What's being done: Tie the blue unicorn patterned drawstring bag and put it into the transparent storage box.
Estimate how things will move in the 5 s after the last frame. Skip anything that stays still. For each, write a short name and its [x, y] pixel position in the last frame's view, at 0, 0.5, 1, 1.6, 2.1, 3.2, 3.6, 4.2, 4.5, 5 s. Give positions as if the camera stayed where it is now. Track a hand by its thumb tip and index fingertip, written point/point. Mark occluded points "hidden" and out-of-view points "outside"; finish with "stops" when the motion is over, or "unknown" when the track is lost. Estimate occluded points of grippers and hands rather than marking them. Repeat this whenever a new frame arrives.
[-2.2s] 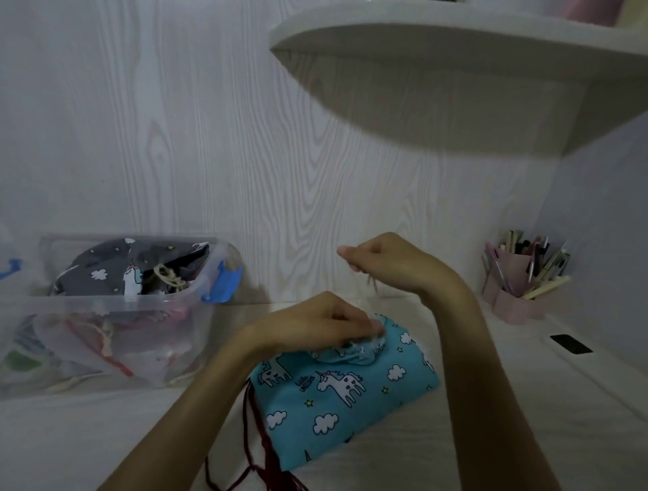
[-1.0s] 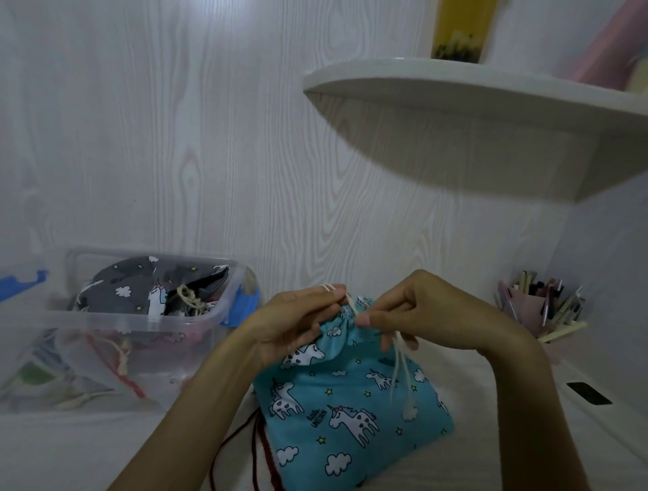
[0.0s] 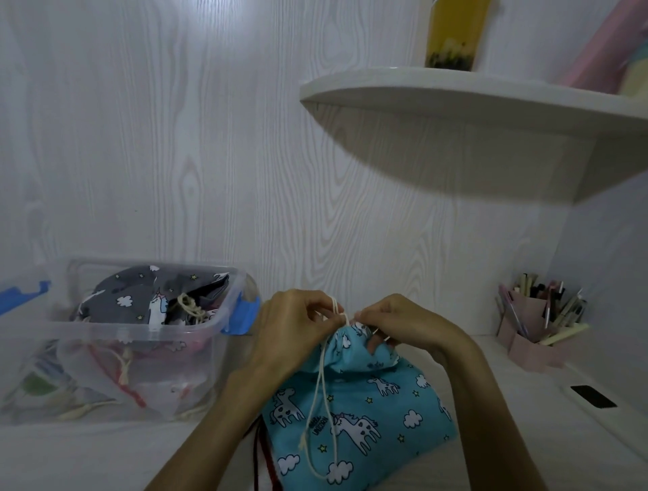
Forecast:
blue unicorn drawstring bag: [354, 413] [352, 414] [348, 414] [346, 406] [348, 402] [349, 403] [352, 400] [350, 409] [355, 434] [353, 425]
left hand: [350, 315]/[346, 312] [343, 324]/[346, 316] [345, 307]/[341, 314] [343, 305]/[343, 308] [332, 276]/[330, 288] [333, 293]/[332, 298] [317, 284]/[317, 293] [320, 293]/[326, 306] [378, 360]/[381, 380] [364, 332]/[371, 354]
right hand: [351, 315]/[346, 335] [346, 327]/[343, 326] [343, 303]/[356, 304] [381, 256]/[379, 283] [375, 250]/[382, 285] [361, 301]/[354, 299] [370, 298]/[364, 300] [375, 303]/[393, 326] [370, 284]/[393, 310] [367, 296]/[351, 296]

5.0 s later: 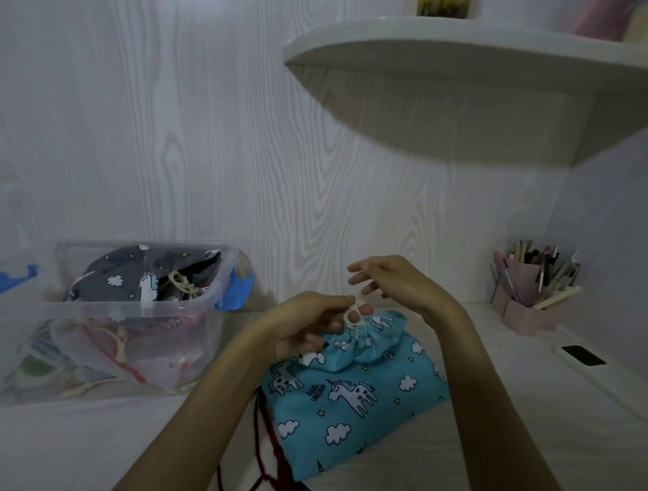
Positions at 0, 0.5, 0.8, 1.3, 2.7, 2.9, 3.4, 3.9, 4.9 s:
blue unicorn drawstring bag: [349, 390] [343, 383] [342, 375] [344, 380] [342, 380] [342, 370] [339, 374] [343, 380] [386, 366]
left hand: [358, 302]/[365, 322] [333, 286]/[340, 302] [326, 273]/[331, 272] [337, 281]/[335, 271] [331, 275]/[328, 268] [323, 268]/[329, 262] [325, 277]/[325, 287] [333, 286]/[331, 295] [344, 229]/[316, 247]
right hand: [361, 266]/[344, 267] [352, 282]/[349, 278] [372, 282]/[361, 288] [330, 288]/[318, 284] [330, 279]/[325, 285] [349, 264]/[345, 267] [342, 256]/[345, 270] [354, 252]/[367, 294] [328, 199]/[322, 174]

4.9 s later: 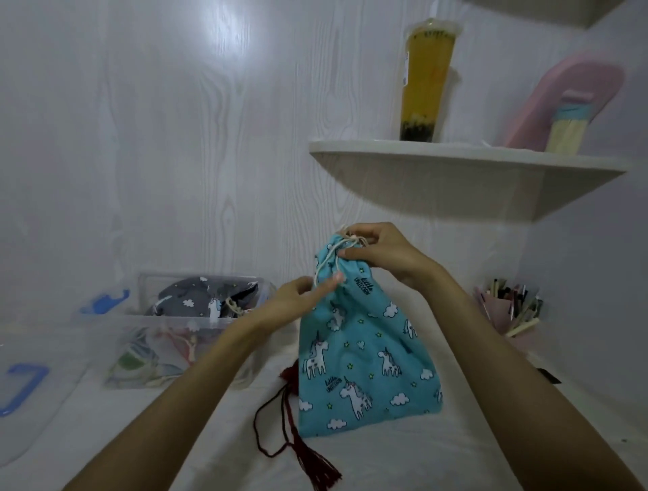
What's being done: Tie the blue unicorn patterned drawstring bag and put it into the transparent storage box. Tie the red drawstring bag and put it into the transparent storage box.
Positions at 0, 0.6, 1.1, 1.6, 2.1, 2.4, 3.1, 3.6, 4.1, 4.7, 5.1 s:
blue unicorn drawstring bag: [362, 349] [291, 343] [257, 280] [180, 215] [185, 297] [176, 313] [187, 309] stops
red satin drawstring bag: [292, 380] [292, 380] [292, 380] [292, 380] [292, 380] [292, 380] [292, 380] [341, 412] [338, 409] [331, 357] [325, 362]
left hand: [346, 276]/[328, 284] [282, 225]/[284, 219] [266, 272]/[264, 249] [198, 207]/[196, 187] [172, 282]/[170, 288] [157, 318]/[149, 318] [218, 257]/[223, 258] [298, 385]/[281, 385] [308, 355]/[315, 352] [307, 359]/[311, 349] [284, 362]/[289, 354]
right hand: [337, 255]/[334, 237] [333, 354]/[329, 344] [290, 247]/[277, 254] [227, 200]/[217, 199] [202, 296]/[198, 282] [179, 331]/[188, 327] [266, 277]/[255, 280] [332, 385]/[325, 375] [342, 373]/[342, 366] [358, 379]/[353, 352] [363, 367]/[365, 360]

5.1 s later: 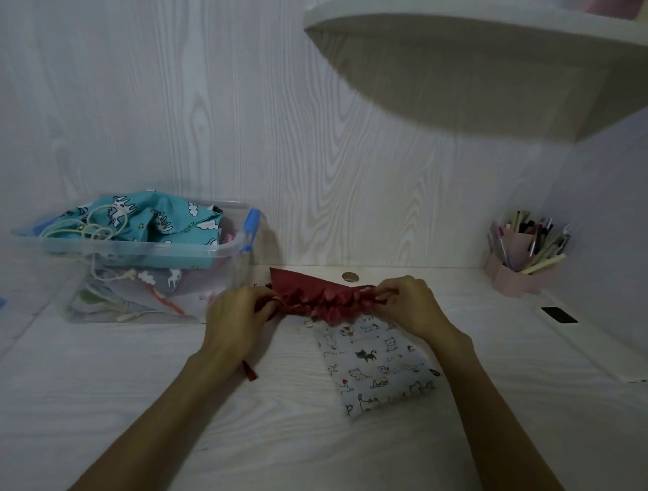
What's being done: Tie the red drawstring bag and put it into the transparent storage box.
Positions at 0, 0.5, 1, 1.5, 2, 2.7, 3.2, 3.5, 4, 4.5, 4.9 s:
red satin drawstring bag: [322, 298] [332, 303] [329, 293] [330, 291] [335, 295] [339, 289] [336, 310] [337, 308] [337, 285] [334, 298] [334, 301]
left hand: [274, 297]/[280, 289] [307, 331]/[313, 340] [264, 284]/[266, 310] [263, 278]/[273, 305] [285, 307]/[288, 333] [265, 288]/[266, 300] [271, 293]/[286, 310] [271, 297]/[278, 310] [249, 283]/[246, 294] [236, 305]/[238, 304] [229, 324]/[221, 338]
right hand: [364, 304]/[366, 297] [384, 298]/[405, 320] [399, 279]/[403, 306] [403, 274]/[403, 296] [409, 274]/[414, 295] [418, 272]/[424, 292] [411, 289]/[402, 304] [420, 291]/[411, 308] [444, 272]/[448, 289] [492, 319]/[498, 322] [435, 307]/[459, 309]

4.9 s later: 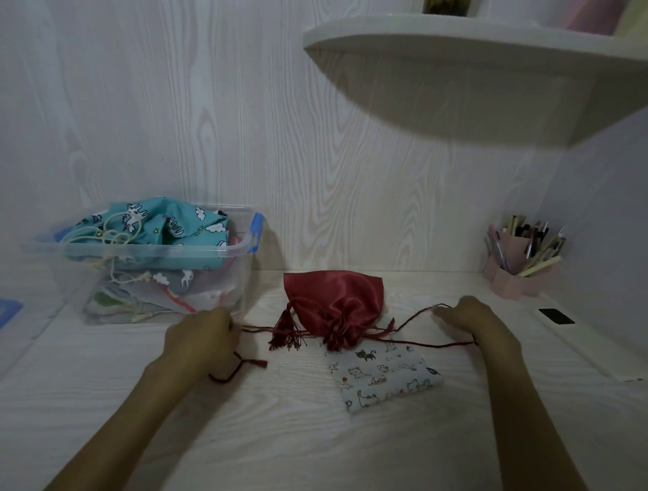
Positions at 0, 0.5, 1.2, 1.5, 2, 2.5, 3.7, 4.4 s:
red satin drawstring bag: [334, 304] [336, 306] [331, 304] [334, 306] [332, 306] [333, 307] [329, 303] [339, 318]
left hand: [234, 325]/[226, 338] [322, 334]/[310, 317] [312, 320]/[304, 340] [306, 315]/[302, 327] [303, 320]/[296, 342] [309, 323]/[305, 341] [299, 298]/[296, 321] [323, 249]/[336, 242]
right hand: [432, 308]/[457, 311] [354, 345]/[355, 331] [355, 322]/[353, 316] [367, 332]/[364, 331] [353, 347]/[359, 326] [358, 332]/[359, 348] [367, 287]/[375, 309] [307, 266]/[311, 272]

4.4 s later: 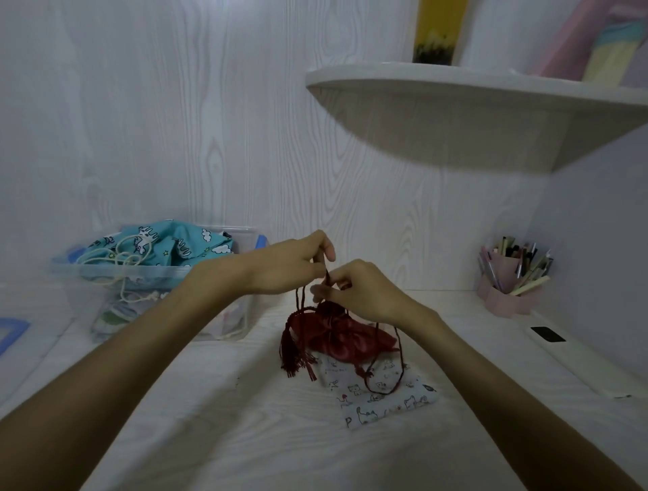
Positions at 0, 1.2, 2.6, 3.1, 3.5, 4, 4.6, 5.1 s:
red satin drawstring bag: [339, 336] [345, 354] [335, 347] [328, 338] [332, 330] [339, 319] [332, 323] [337, 317]
left hand: [325, 271]/[337, 264] [334, 293]/[345, 306] [346, 289]/[358, 305] [336, 287]/[340, 294] [339, 291]/[344, 285] [326, 271]/[324, 264] [329, 270]/[326, 266] [329, 270]/[327, 271]
right hand: [309, 286]/[313, 292] [355, 300]/[364, 334] [356, 273]/[341, 273] [357, 287]/[354, 291] [345, 289]/[340, 287] [328, 276]/[328, 285] [327, 283]/[321, 284] [334, 260]/[331, 263]

